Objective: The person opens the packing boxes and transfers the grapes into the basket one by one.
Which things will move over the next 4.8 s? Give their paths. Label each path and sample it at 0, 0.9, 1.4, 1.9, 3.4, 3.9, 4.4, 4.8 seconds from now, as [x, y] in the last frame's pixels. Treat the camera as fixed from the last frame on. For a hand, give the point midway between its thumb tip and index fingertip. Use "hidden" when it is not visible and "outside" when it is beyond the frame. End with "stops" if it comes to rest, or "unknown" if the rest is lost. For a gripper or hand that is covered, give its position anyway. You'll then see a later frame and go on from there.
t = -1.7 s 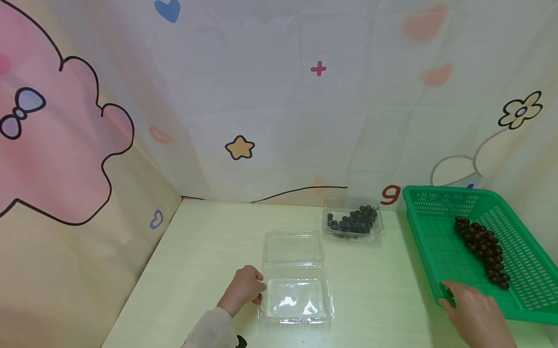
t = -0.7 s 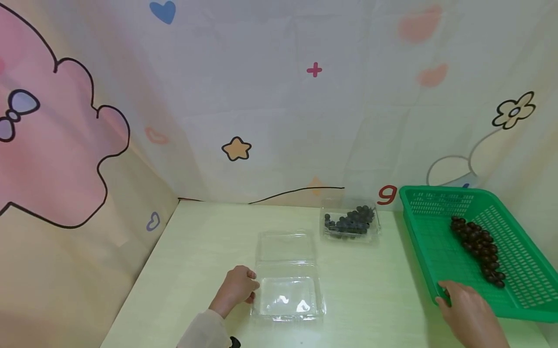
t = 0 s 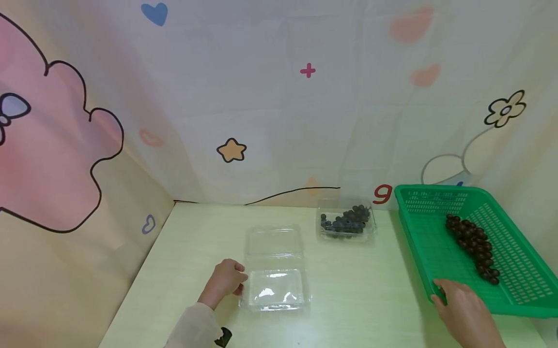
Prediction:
empty clear plastic clamshell box: [275, 268] [261, 256] [254, 252] [244, 247] [229, 240] stops
left hand: [251, 267] [237, 255] [230, 250] [222, 246] [204, 236] [205, 234] [212, 228] [227, 222]

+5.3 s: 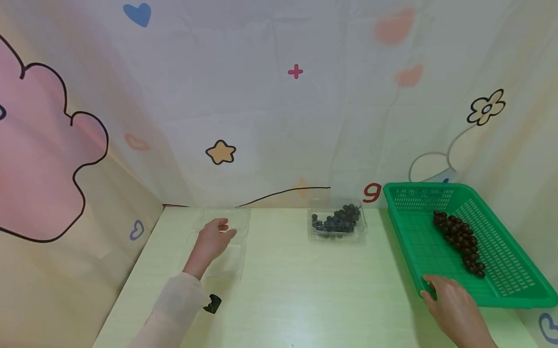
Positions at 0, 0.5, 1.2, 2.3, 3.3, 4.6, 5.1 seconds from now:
left hand: [237, 222] [265, 221] [288, 223] [303, 223] [310, 220] [312, 227] [307, 233]

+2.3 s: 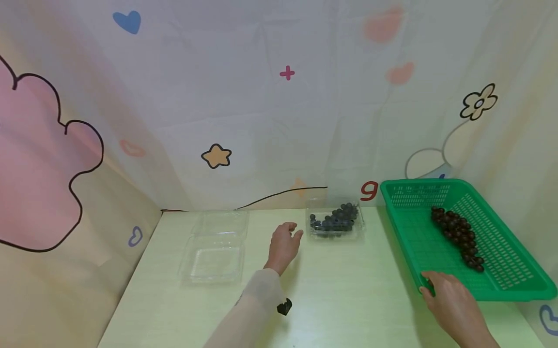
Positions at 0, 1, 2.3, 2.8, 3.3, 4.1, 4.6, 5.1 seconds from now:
clear plastic box of dark grapes: [334, 219] [334, 219] [333, 220] [328, 225] [326, 230] [322, 238] [320, 241] [317, 249]
left hand: [301, 224] [309, 221] [311, 227] [306, 234] [300, 241] [295, 249] [292, 253] [289, 260]

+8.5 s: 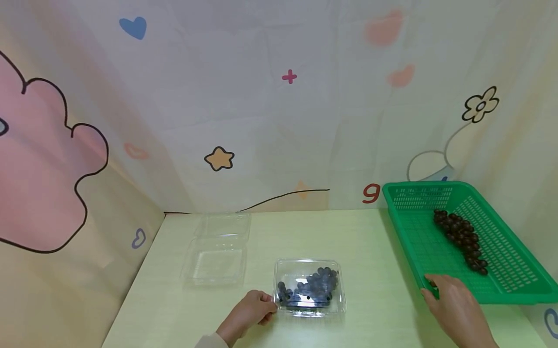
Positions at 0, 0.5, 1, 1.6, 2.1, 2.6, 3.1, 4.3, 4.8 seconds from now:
clear plastic box of dark grapes: [310, 287] [309, 287] [309, 287] [309, 288] [309, 288] [308, 288] [309, 289] [310, 301] [310, 302]
right hand: [416, 279] [411, 277] [394, 279] [369, 286] [353, 290] [343, 292] [341, 298] [343, 311] [344, 309]

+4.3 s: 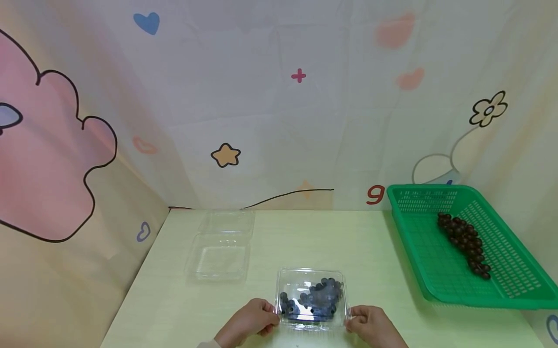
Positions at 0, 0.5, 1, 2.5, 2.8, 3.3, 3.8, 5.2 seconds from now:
right hand: [345, 310] [345, 309] [344, 308] [290, 301] [283, 303] [280, 307] [274, 307] [280, 308]

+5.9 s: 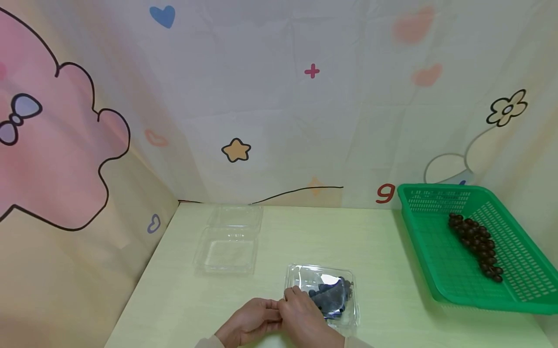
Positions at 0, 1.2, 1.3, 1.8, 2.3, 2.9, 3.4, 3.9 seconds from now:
right hand: [288, 304] [291, 301] [291, 301] [287, 296] [290, 290] [303, 288] [311, 291] [314, 291]

